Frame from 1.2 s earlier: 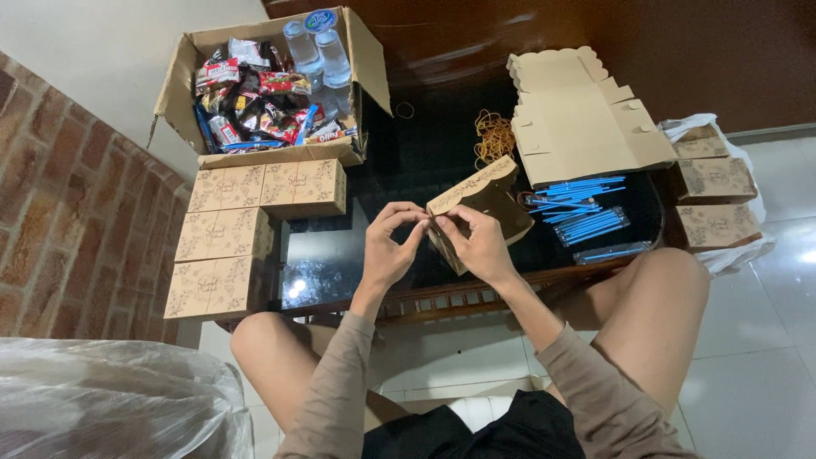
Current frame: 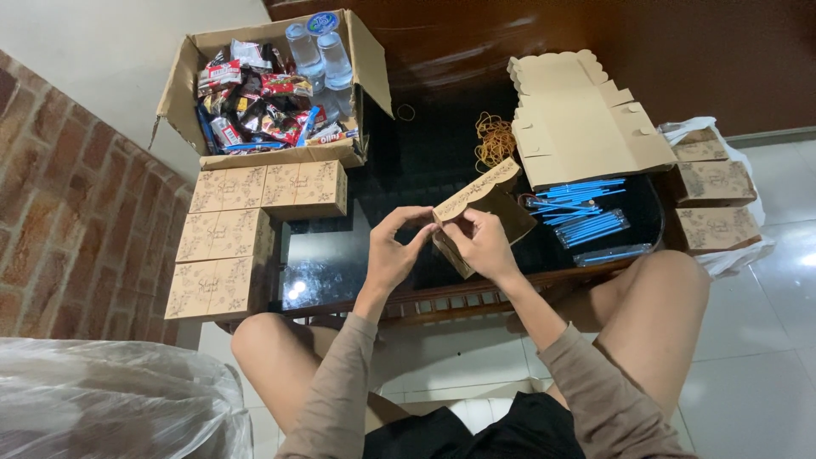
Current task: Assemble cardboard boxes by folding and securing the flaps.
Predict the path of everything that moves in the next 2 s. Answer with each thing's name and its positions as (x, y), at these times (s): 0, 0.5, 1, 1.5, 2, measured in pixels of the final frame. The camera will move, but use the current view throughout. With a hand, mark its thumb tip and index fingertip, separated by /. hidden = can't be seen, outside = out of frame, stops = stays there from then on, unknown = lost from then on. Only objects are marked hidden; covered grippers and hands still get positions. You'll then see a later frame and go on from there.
brown printed cardboard snack box: (485, 217) (473, 195) (458, 198) (445, 202) (474, 232)
left hand: (435, 225)/(433, 206) (433, 222)/(430, 209) (445, 231)/(428, 206) (391, 205)/(402, 214) (446, 231)/(426, 211)
right hand: (431, 219)/(443, 234) (428, 227)/(441, 236) (429, 250)/(433, 250) (432, 252)/(424, 237) (455, 252)/(451, 238)

